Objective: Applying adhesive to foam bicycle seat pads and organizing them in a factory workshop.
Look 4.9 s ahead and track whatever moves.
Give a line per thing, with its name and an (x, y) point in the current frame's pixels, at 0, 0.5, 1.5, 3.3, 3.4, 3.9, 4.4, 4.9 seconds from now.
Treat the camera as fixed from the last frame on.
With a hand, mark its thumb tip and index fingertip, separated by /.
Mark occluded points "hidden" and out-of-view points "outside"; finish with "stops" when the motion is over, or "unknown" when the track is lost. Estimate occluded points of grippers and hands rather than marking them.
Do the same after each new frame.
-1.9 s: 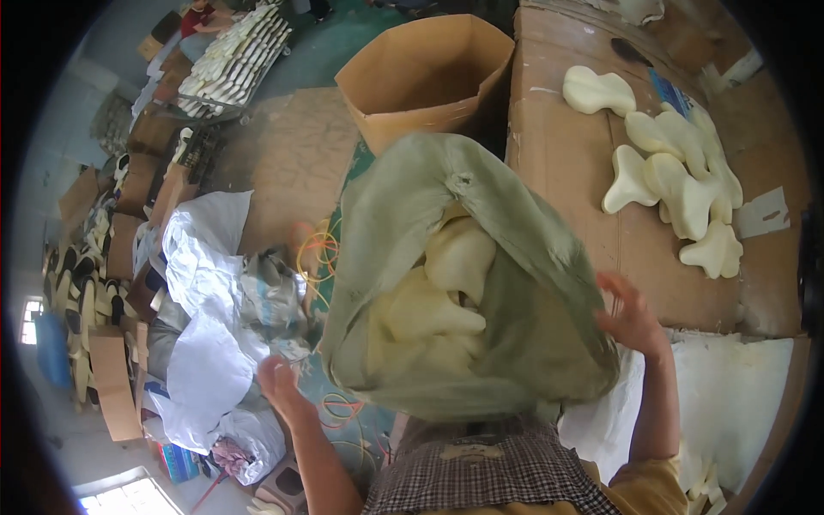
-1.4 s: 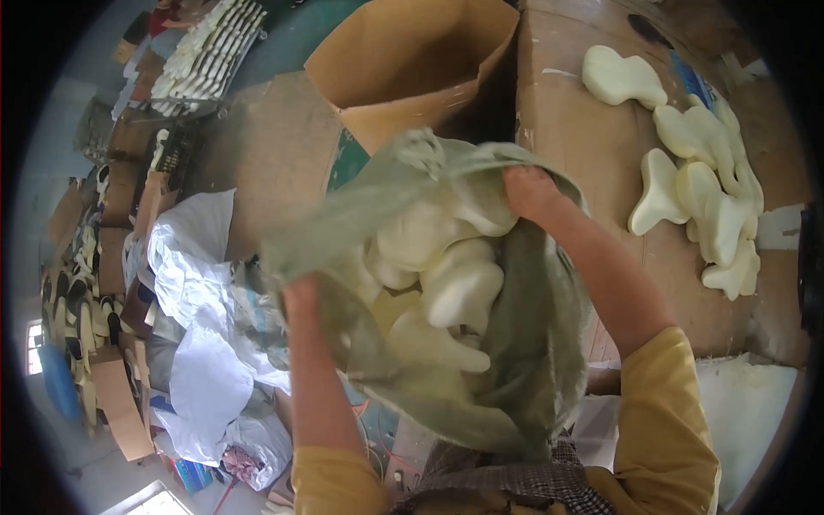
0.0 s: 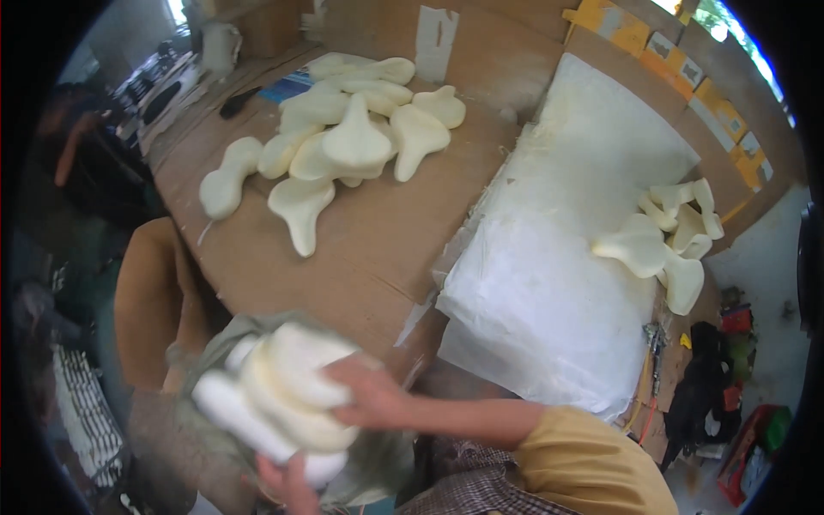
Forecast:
stack of foam seat pads: (283, 393) (672, 204) (672, 204) hidden hidden hidden hidden hidden
stack of foam seat pads: hidden (288, 428) (359, 342) hidden hidden hidden (595, 227) hidden
foam seat pad: hidden hidden (558, 356) hidden hidden hidden (437, 397) (640, 305)
left hand: (303, 448)/(278, 426) (540, 318)/(538, 289) (380, 390)/(354, 361) (326, 459)/(320, 456) (329, 458)/(324, 455) (318, 500)/(316, 498) (319, 463)/(324, 460) (293, 483)/(296, 481)
right hand: (343, 403)/(332, 366) (711, 271)/(721, 255) (389, 379)/(376, 359) (502, 351)/(516, 348) (508, 345)/(521, 342) (464, 391)/(470, 383) (461, 422)/(455, 388) (672, 297)/(660, 278)

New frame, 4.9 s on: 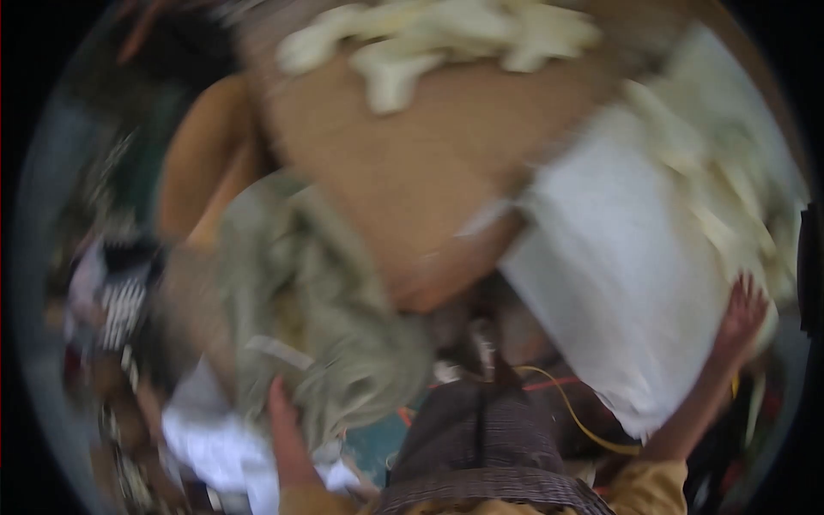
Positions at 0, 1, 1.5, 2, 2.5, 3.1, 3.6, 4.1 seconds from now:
green woven sack: (315, 309) (311, 321) (300, 330) (264, 270) stops
foam seat pad: hidden (327, 350) (346, 392) (307, 413) (350, 377) (305, 445) (749, 207) (663, 259)
bunch of foam seat pads: hidden hidden hidden (346, 361) (320, 346) (186, 356) (703, 91) (786, 205)
left hand: (277, 379)/(282, 378) (318, 351)/(309, 348) (319, 414)/(316, 411) (327, 425)/(333, 411) (362, 414)/(371, 403) (271, 442)/(277, 419) (642, 133)/(637, 131) (622, 228)/(607, 220)
right hand: (754, 298)/(746, 273) (356, 334)/(344, 328) (405, 350)/(395, 339) (364, 347)/(358, 332) (372, 359)/(363, 349) (264, 371)/(234, 333) (711, 201)/(724, 190) (797, 209)/(799, 216)

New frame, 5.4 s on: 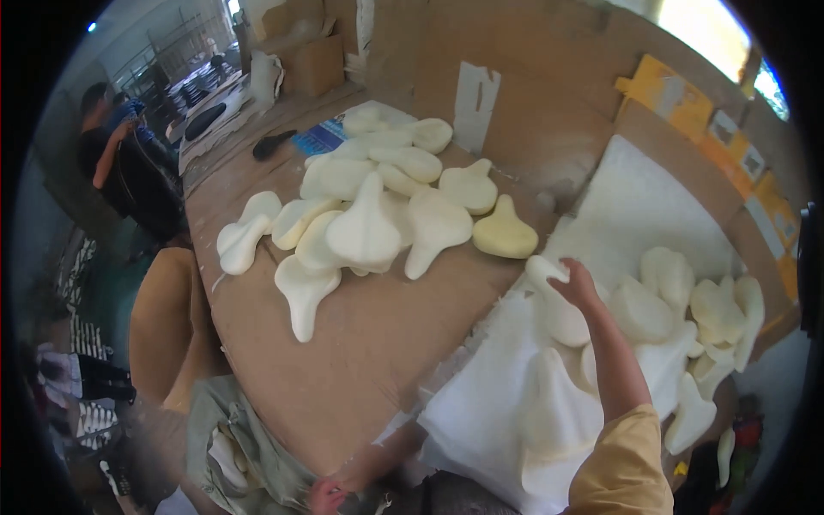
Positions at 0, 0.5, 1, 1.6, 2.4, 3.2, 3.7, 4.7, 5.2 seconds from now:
green woven sack: (245, 451) (245, 451) (245, 451) (253, 472) stops
foam seat pad: (556, 299) (574, 299) hidden hidden hidden hidden hidden hidden hidden
foam seat pad: hidden hidden hidden hidden (244, 480) (248, 467) (257, 470) (250, 404) (730, 201)
bunch of foam seat pads: hidden hidden hidden hidden (281, 486) (289, 484) (309, 492) (277, 493) (743, 279)
left hand: (328, 482)/(331, 477) (353, 473)/(352, 472) (256, 476)/(253, 472) outside (276, 506)/(255, 496) (248, 469)/(255, 473) (262, 479)/(268, 481) outside (729, 299)/(716, 289)
right hand: (547, 284)/(560, 258) (553, 209)/(552, 190) (592, 302)/(589, 276) (340, 492)/(340, 484) (285, 480)/(293, 466) (263, 460)/(272, 461) (297, 488)/(297, 478) outside/(318, 494) (753, 322)/(764, 315)

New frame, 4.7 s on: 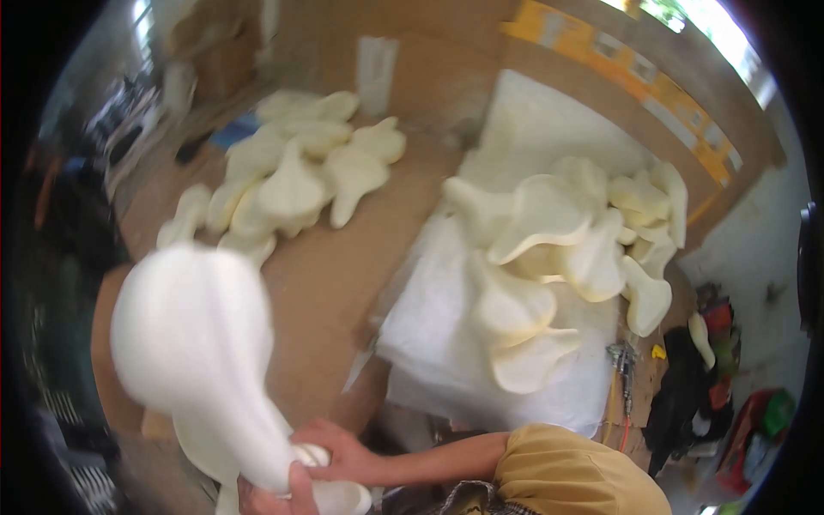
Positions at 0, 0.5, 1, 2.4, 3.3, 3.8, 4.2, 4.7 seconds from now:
foam seat pad: (206, 348) (607, 87) (569, 228) (504, 297) hidden hidden hidden hidden
bunch of foam seat pads: (257, 463) (649, 160) (641, 167) (509, 169) hidden hidden hidden hidden
bunch of foam seat pads: hidden hidden hidden hidden hidden (274, 434) (275, 433) (302, 426)
left hand: (299, 466)/(275, 458) (620, 147)/(609, 149) (548, 264)/(549, 270) (309, 424)/(307, 419) (295, 486)/(287, 487) (335, 481)/(348, 492) (334, 478)/(354, 489) (336, 478)/(347, 480)
right hand: (307, 472)/(295, 442) (672, 193)/(683, 186) (660, 191)/(674, 187) (619, 312)/(623, 296) (252, 444)/(245, 442) (282, 424)/(255, 425) (283, 428)/(259, 426) (273, 428)/(262, 419)

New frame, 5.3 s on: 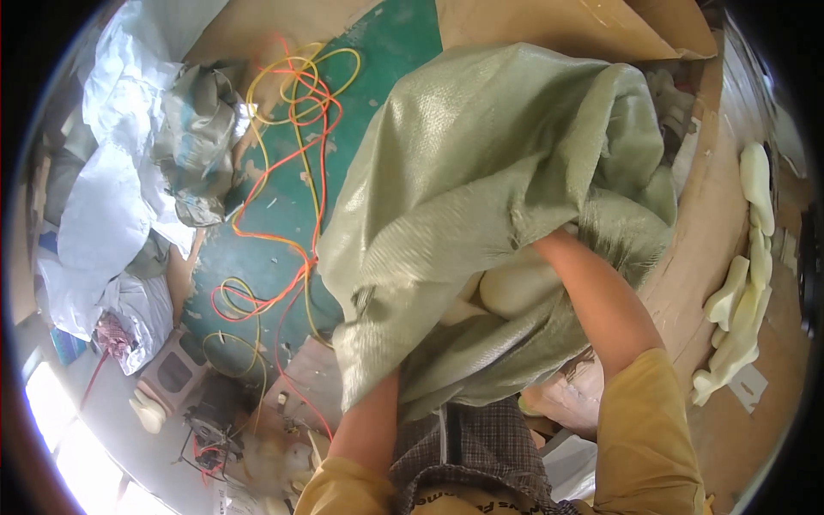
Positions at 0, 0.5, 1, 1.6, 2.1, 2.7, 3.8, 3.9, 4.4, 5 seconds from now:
green woven sack: (496, 225) (442, 262) (456, 272) (488, 250) stops
bunch of foam seat pads: (515, 283) (457, 400) (528, 389) (648, 497) outside outside hidden hidden hidden hidden
large bundle of foam seat pads: hidden hidden (351, 371) (350, 383) (391, 333) (376, 269) (439, 313) (454, 308) (464, 299) (421, 403)
left hand: (386, 301)/(379, 298) (310, 378)/(306, 359) (325, 455)/(318, 423) (333, 462)/(306, 387) (341, 355)/(355, 310) (345, 282)/(355, 256) (389, 346)/(375, 316) (376, 339)/(388, 316) (390, 319)/(421, 305) unknown
right hand: (471, 213)/(482, 176) (431, 303)/(455, 229) (469, 418)/(470, 410) (596, 503)/outside outside outside (507, 266)/(511, 260) (545, 234)/(561, 218) (528, 239)/(528, 208) (501, 330)/(492, 303)

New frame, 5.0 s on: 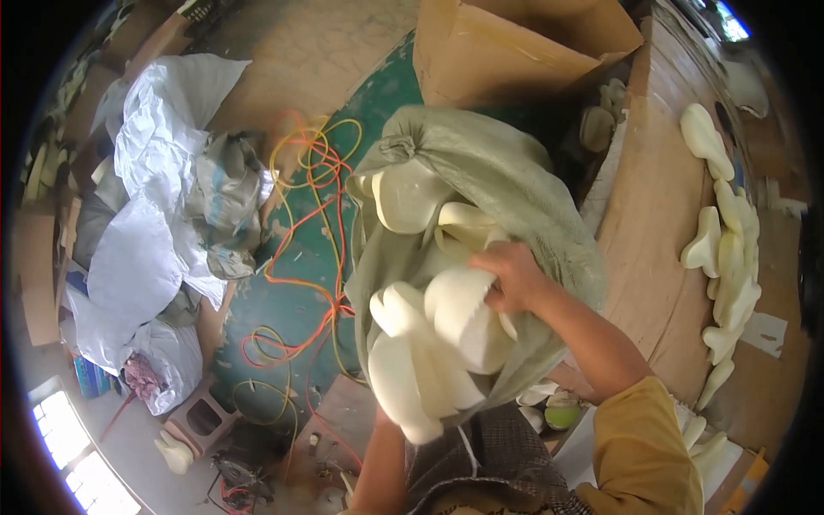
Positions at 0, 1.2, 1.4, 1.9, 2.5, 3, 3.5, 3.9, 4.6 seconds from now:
large bundle of foam seat pads: (435, 341) (609, 385) (599, 371) (689, 470) outside outside stops
foam seat pad: hidden hidden hidden hidden (655, 492) (646, 442) (623, 425) (633, 411) (638, 415)
right hand: (488, 290)/(476, 269) (668, 349)/(688, 341) (638, 325)/(649, 323) (704, 487)/(717, 484) outside outside outside outside outside

